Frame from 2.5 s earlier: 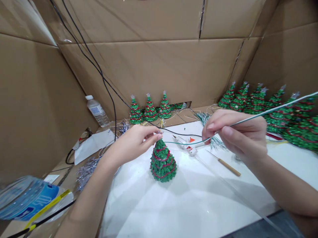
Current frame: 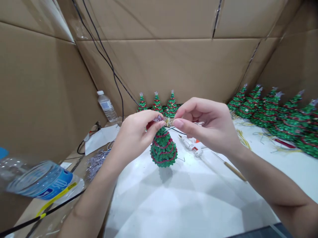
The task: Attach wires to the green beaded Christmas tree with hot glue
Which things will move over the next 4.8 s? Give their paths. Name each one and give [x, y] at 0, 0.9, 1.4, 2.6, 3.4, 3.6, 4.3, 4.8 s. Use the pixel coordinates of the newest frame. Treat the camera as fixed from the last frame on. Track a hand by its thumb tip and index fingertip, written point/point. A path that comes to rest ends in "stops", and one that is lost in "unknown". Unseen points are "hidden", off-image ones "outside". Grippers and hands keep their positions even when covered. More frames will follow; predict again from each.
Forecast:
green beaded Christmas tree: [163, 147] [153, 139] [155, 137] [164, 157] [167, 162] stops
thin green wire: [180, 159] [169, 154] [167, 147] [179, 175] [184, 178] stops
left hand: [163, 122]/[163, 125] [151, 115]/[152, 117] [157, 123]/[158, 125] [173, 137]/[172, 140] [174, 141]/[173, 143] stops
right hand: [172, 126]/[178, 126] [159, 134]/[160, 132] [157, 139]/[166, 135] [169, 151]/[178, 150] [173, 157]/[180, 155] [173, 156]/[180, 155] [173, 156]/[180, 154] [172, 153]/[179, 154]

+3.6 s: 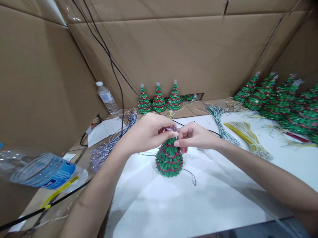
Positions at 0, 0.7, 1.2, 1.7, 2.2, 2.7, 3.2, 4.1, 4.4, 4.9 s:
green beaded Christmas tree: [169, 157] [168, 157] [168, 157] [168, 155] [172, 152] [177, 149] [180, 148] [177, 149] stops
thin green wire: [188, 171] [188, 171] [188, 172] [188, 171] [191, 171] [197, 168] [199, 165] [195, 167] [195, 167] [193, 166]
white hot glue gun: [198, 148] [198, 148] [198, 148] [198, 148] [197, 138] [200, 137] [212, 137] [215, 147] [212, 147] [209, 147]
left hand: [176, 134]/[175, 136] [176, 133]/[174, 136] [176, 134]/[174, 137] [173, 132]/[173, 134] [171, 133]/[171, 131] [171, 137]/[170, 130] [172, 135]/[170, 129] [170, 136]/[170, 130] [172, 137]/[172, 131] [179, 128]/[172, 134]
right hand: [174, 150]/[183, 148] [175, 150]/[182, 148] [174, 147]/[181, 148] [192, 137]/[188, 136] [209, 141]/[196, 135] [207, 138]/[198, 136] [210, 134]/[201, 130] [206, 147]/[202, 148] [205, 146]/[203, 149] [203, 141]/[204, 147]

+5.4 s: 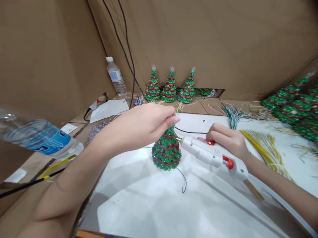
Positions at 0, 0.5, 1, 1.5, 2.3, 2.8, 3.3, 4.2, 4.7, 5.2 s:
right hand: [204, 140]/[209, 146] [204, 139]/[212, 147] [205, 140]/[210, 146] [206, 139]/[212, 148] [206, 139]/[213, 148] [205, 137]/[214, 148] [203, 140]/[213, 148] [210, 137]/[212, 142] [213, 137]/[217, 143] [213, 137]/[218, 143]

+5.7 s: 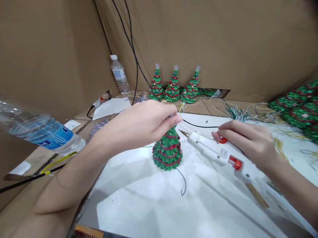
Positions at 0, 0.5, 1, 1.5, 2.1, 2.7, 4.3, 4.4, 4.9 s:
green beaded Christmas tree: [167, 149] [168, 149] [169, 149] [168, 151] [167, 152] [165, 154] [159, 152] [161, 151] [162, 147]
thin green wire: [182, 175] [184, 176] [184, 176] [185, 181] [183, 186] [181, 188] [173, 186] [174, 182] [175, 174]
white hot glue gun: [221, 152] [209, 136] [197, 139] [198, 142] stops
wooden-handled awl: [255, 193] [255, 193] [255, 193] [255, 193] [255, 193] [255, 193] [232, 131] [223, 125] [216, 112]
left hand: [179, 119]/[164, 127] [179, 120]/[167, 128] [179, 119]/[167, 128] [180, 118]/[169, 129] [169, 131]/[185, 123] [167, 131]/[177, 128] [175, 116]/[174, 125] stops
right hand: [218, 136]/[223, 142] [222, 131]/[215, 130] [209, 144]/[201, 135] [235, 163]/[228, 153] [248, 175]/[233, 161] [254, 177]/[239, 162] [201, 120]/[219, 138] [194, 114]/[214, 134] [192, 107]/[210, 124]

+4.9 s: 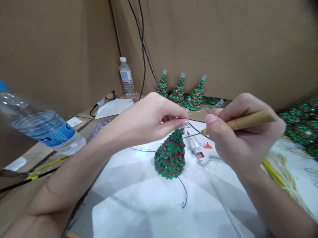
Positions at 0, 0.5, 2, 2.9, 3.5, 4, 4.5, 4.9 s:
wooden-handled awl: [234, 124] [228, 121] [223, 113] stops
right hand: [206, 116]/[226, 136] [204, 114]/[222, 133] [201, 111]/[218, 123] stops

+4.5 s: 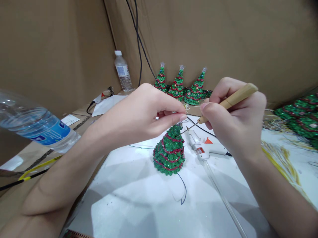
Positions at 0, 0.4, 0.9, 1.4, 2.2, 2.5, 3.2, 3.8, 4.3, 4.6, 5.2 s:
wooden-handled awl: [226, 104] [226, 104] [226, 103] [226, 104] [227, 104] [226, 104] [229, 104] [228, 105] [230, 105] [235, 106] [233, 107]

